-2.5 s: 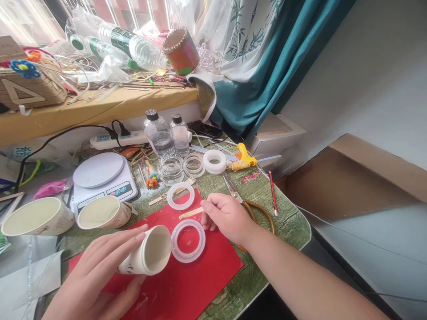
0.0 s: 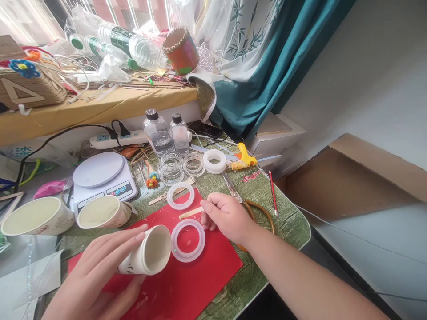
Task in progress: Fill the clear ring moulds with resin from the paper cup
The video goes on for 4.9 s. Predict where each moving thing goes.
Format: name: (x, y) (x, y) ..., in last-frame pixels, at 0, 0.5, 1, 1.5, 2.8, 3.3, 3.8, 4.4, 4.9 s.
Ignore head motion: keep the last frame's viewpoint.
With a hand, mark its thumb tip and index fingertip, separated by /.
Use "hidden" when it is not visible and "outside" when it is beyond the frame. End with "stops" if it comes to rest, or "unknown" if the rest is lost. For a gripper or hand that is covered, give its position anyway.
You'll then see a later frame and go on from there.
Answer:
left hand: (133, 266)/(146, 239) (134, 266)/(147, 238) (135, 266)/(147, 239) (134, 267)/(147, 239) (134, 268)/(146, 239) (133, 268)/(145, 240) (132, 265)/(137, 234) (127, 269)/(123, 233) (125, 268)/(122, 231)

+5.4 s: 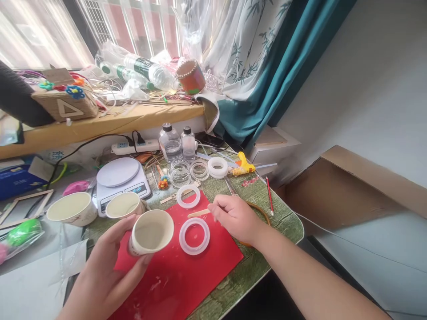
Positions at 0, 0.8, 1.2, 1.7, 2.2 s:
white paper cup of resin: (151, 242) (146, 242) (160, 254) (159, 268) (156, 272)
wooden stirring stick: (199, 213) (207, 238) (203, 239) (206, 233) (202, 237)
right hand: (208, 207)/(220, 221) (217, 242)/(228, 260) (213, 245)/(226, 261) (218, 239)/(226, 256) (215, 243)/(221, 261)

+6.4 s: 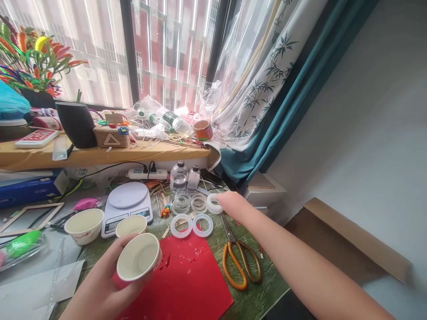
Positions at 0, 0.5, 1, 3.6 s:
white paper cup of resin: (139, 258) (142, 260) (132, 252) (101, 239)
whitish clear ring mould: (214, 202) (215, 202) hidden (167, 281)
left hand: (149, 262)/(142, 239) (148, 265)/(142, 238) (144, 257)/(135, 234) (125, 236)/(112, 224)

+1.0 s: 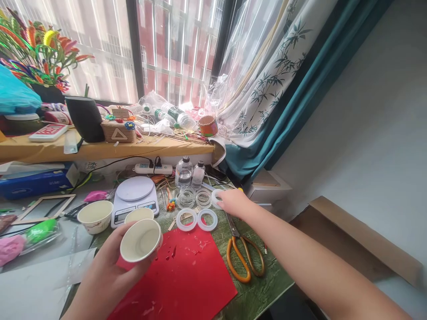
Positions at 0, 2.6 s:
white paper cup of resin: (141, 242) (112, 229)
left hand: (152, 247)/(143, 225) (134, 227)/(122, 215)

